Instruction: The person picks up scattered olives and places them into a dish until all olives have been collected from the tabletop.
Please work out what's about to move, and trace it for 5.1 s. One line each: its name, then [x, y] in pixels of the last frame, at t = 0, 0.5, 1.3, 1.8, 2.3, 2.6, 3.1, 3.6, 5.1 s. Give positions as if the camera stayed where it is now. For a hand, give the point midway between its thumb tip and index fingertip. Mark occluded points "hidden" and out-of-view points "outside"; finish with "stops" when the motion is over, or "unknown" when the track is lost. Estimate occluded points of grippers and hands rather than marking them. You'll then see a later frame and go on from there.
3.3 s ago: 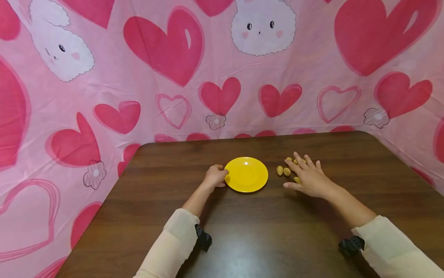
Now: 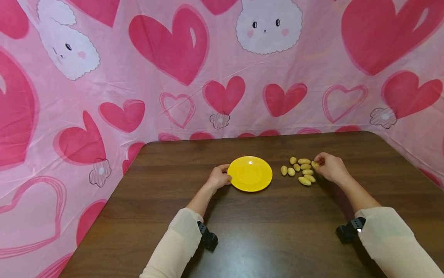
yellow-green olive: [315, 164] [309, 162] [295, 158] [285, 158] [274, 160] [268, 160] [255, 162] [246, 164] [242, 165]
right hand: [318, 166] [311, 163] [298, 160] [288, 160] [277, 161] [269, 162] [256, 163] [246, 164] [259, 158]

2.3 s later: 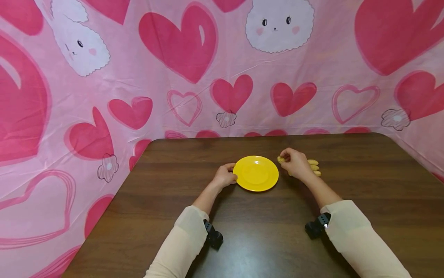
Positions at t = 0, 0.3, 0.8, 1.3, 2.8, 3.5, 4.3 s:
yellow-green olive: [281, 160] [274, 160] [262, 162] [252, 163] [248, 164] stops
right hand: [283, 161] [275, 162] [262, 163] [252, 164] [265, 158] [287, 154] [312, 149]

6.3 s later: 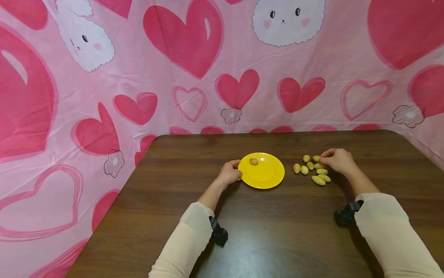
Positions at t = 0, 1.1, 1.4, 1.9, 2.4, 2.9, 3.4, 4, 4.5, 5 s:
yellow-green olive: [317, 158] [310, 152] [305, 151] [294, 151] [281, 152] [272, 153] [266, 157] [263, 161] stops
right hand: [323, 160] [316, 154] [310, 153] [299, 152] [284, 153] [276, 153] [270, 157] [266, 161] stops

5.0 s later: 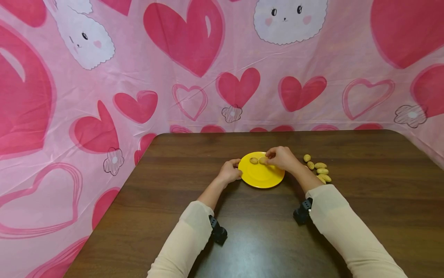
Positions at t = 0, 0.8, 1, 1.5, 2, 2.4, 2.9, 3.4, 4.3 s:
right hand: [267, 160] [273, 155] [277, 153] [290, 151] [304, 150] [310, 152] [311, 157] stops

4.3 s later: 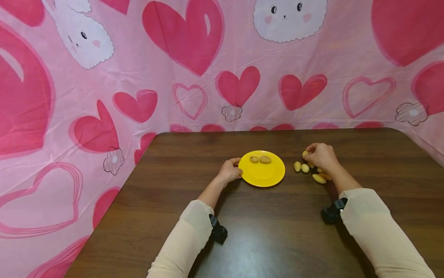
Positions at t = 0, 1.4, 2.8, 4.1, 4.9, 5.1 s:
yellow-green olive: [305, 154] [289, 154] [259, 161] [250, 166] stops
right hand: [308, 155] [290, 154] [260, 163] [249, 165] stops

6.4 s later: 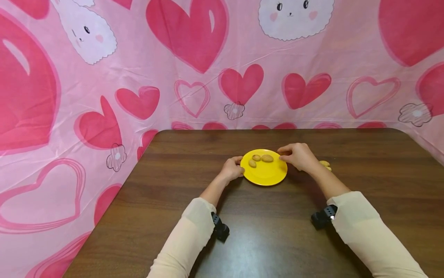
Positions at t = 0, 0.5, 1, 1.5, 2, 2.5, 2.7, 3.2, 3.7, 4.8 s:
yellow-green olive: [324, 163] [324, 163] [324, 163] [324, 163] [324, 163] [323, 164] [323, 164] [321, 164] [322, 163] [316, 159]
right hand: [281, 155] [294, 154] [308, 156] [323, 157] [329, 161] [329, 163] [329, 164] [327, 166] [328, 165] [321, 160]

